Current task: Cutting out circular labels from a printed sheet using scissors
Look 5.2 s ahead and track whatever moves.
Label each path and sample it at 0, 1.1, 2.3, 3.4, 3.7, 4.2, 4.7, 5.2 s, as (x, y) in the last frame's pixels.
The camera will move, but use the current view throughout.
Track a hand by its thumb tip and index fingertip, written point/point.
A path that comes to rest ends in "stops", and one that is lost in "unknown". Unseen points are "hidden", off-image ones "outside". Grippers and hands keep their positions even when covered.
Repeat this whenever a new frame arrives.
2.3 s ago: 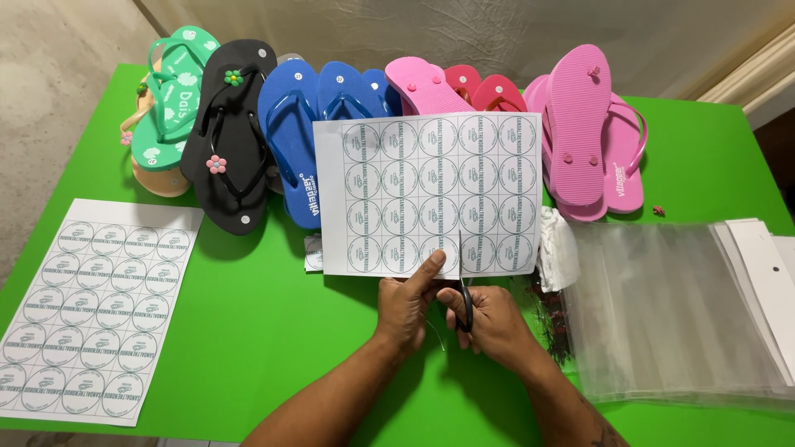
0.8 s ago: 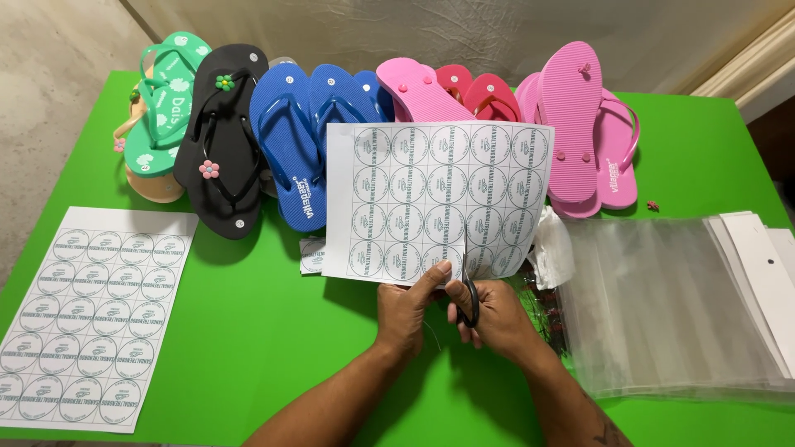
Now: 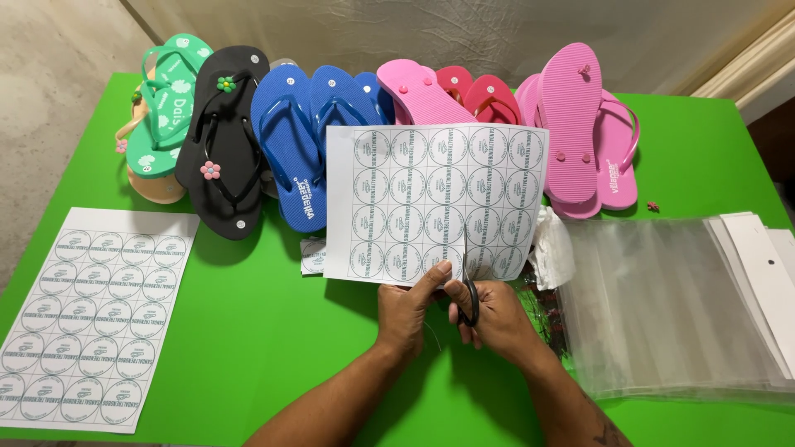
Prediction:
black-handled scissors: (468, 291) (472, 287) (480, 285) (486, 283) (486, 283) (486, 281) (493, 278) (493, 277)
large printed sheet of circular labels: (435, 202) (440, 208) (446, 213) (454, 217) stops
left hand: (443, 273)/(434, 268) (455, 271)/(442, 266) (456, 277)/(448, 285) (465, 282)/(462, 290) (464, 282)/(462, 287) (454, 270)/(449, 264) (460, 279)/(450, 261) (459, 280)/(445, 257)
right hand: (445, 279)/(453, 323) (451, 275)/(454, 319) (462, 272)/(463, 321) (469, 269)/(471, 320) (467, 269)/(472, 317) (465, 268)/(469, 314) (475, 262)/(479, 317) (473, 263)/(480, 314)

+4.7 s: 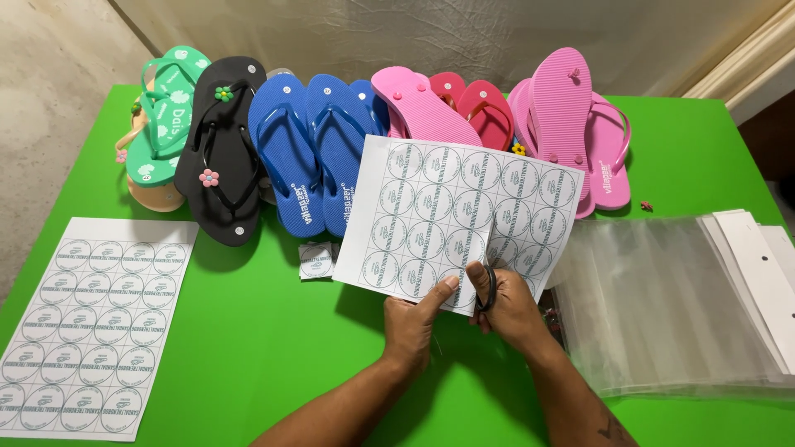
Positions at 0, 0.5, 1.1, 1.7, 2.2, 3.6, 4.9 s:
black-handled scissors: (488, 278) (488, 278) (485, 279) (493, 275) (492, 275) (473, 298) (448, 303)
large printed sheet of circular labels: (455, 223) (452, 223) (451, 225) (456, 229) (455, 228) (461, 239) (404, 265)
left hand: (455, 280)/(446, 263) (455, 281)/(441, 258) (455, 282)/(440, 259) (460, 286)/(445, 265) (460, 287)/(446, 266) (453, 176)/(443, 173) (415, 223)/(377, 224)
right hand: (470, 263)/(476, 318) (468, 264)/(477, 315) (467, 264)/(477, 316) (473, 260)/(478, 317) (471, 261)/(480, 312) (447, 300)/(475, 308) (425, 308)/(450, 335)

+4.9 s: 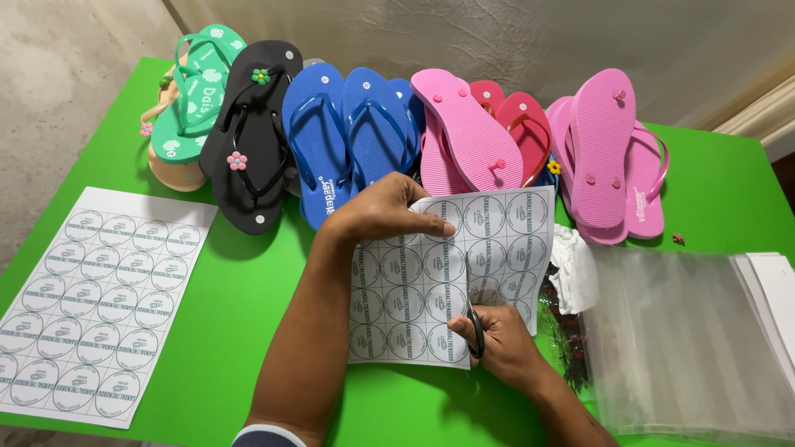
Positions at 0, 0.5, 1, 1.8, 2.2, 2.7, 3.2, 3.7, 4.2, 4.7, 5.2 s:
large printed sheet of circular labels: (437, 276) (438, 278) (442, 287) (437, 286) (437, 286) (436, 299) (433, 298) (432, 298) (433, 306) stops
left hand: (452, 234)/(413, 230) (452, 239)/(413, 234) (457, 249)/(422, 247) (453, 248)/(418, 243) (456, 246)/(417, 239) (462, 258)/(430, 255) (460, 257)/(420, 246) (458, 256)/(426, 252) (465, 262)/(421, 237) (466, 261)/(420, 234) (465, 260)/(422, 241)
right hand: (450, 323)/(472, 354) (447, 323)/(472, 354) (457, 325)/(477, 352) (452, 322)/(472, 353) (451, 321)/(476, 352) (458, 321)/(482, 349) (457, 320)/(478, 351) (453, 320)/(477, 351) (459, 320)/(481, 348) (459, 320)/(487, 344) (458, 318)/(488, 342)

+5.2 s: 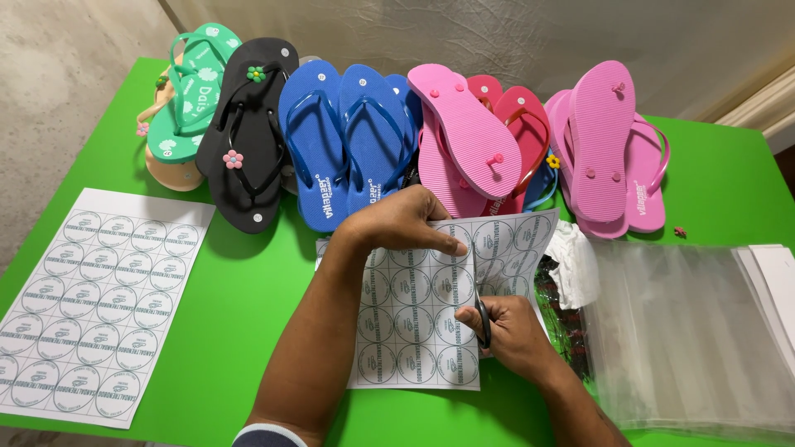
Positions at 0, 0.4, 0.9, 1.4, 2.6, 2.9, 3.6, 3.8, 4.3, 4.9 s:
large printed sheet of circular labels: (432, 300) (431, 301) (431, 300) (431, 315) (430, 311) (429, 311) (422, 324) (421, 324) (415, 326) (412, 324)
left hand: (463, 254)/(420, 236) (462, 254)/(421, 238) (465, 243)/(421, 234) (469, 259)/(441, 258) (469, 256)/(441, 256) (468, 257)/(435, 254) (475, 265)/(461, 266) (474, 264)/(460, 265) (473, 262)/(457, 264) (447, 257)/(441, 252)

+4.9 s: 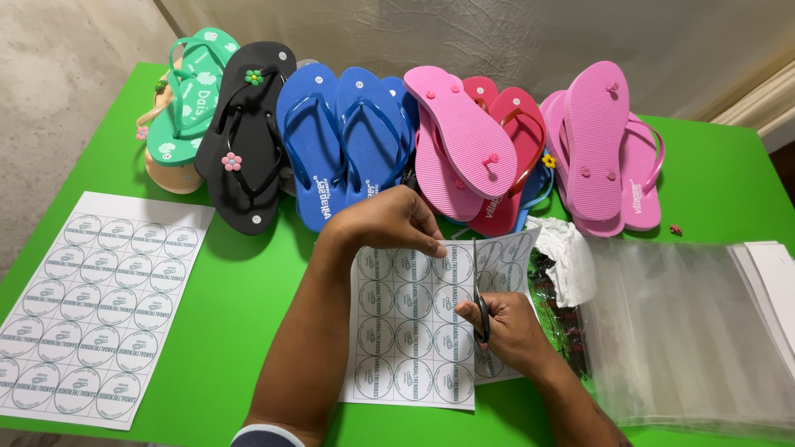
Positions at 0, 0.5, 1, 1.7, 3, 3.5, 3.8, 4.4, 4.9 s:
black-handled scissors: (479, 304) (478, 303) (496, 295) (495, 287) (571, 275) (601, 291) (590, 285) (576, 285) (570, 284)
large printed sheet of circular labels: (409, 323) (407, 323) (413, 297) (131, 182) (89, 284) stops
printed strip of eight circular labels: (503, 276) (503, 276) (503, 276) (503, 276) (503, 276) (519, 261) (481, 202) (464, 215) (460, 189)
left hand: (443, 256)/(438, 251) (433, 259)/(425, 253) (421, 226)/(421, 222) (60, 235)/(4, 245) (418, 251)/(407, 238) (485, 216)/(474, 217) (430, 168)/(427, 174) (456, 221)/(460, 212) (433, 176)/(434, 164)
right hand: (455, 307)/(483, 337) (455, 307)/(480, 337) (481, 281)/(487, 323) (492, 281)/(460, 307) (557, 255)/(536, 249) (587, 261)/(577, 249) (547, 254)/(558, 252) (516, 265)/(546, 264) (513, 269)/(542, 261)

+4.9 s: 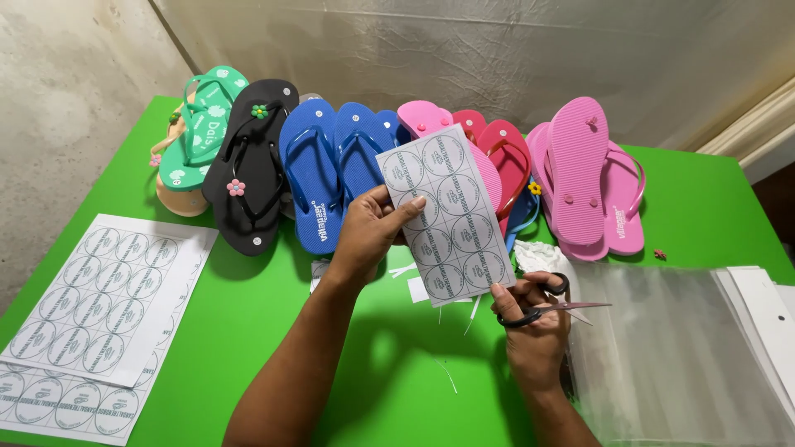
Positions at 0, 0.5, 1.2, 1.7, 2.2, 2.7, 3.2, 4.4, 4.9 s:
black-handled scissors: (553, 305) (630, 241) (591, 224) (589, 217) (473, 270) (468, 272) (472, 271) (469, 267) (469, 264)
printed strip of eight circular labels: (446, 215) (440, 206) (418, 185) (416, 180) (334, 146) (369, 157) (386, 166) stops
left hand: (421, 202)/(423, 191) (404, 196)/(397, 178) (456, 218)/(455, 206) (461, 218)/(464, 212) (409, 186)/(423, 214) (435, 200)/(443, 200) (442, 206)/(448, 205) (444, 204)/(447, 198) (441, 205)/(444, 196)
right hand: (498, 290)/(526, 283) (555, 246)/(584, 223) (519, 236)/(546, 206) (544, 223)/(560, 200) (462, 280)/(459, 308) (453, 280)/(452, 303) (464, 272)/(456, 310) (461, 269)/(457, 310) (457, 271)/(457, 313)

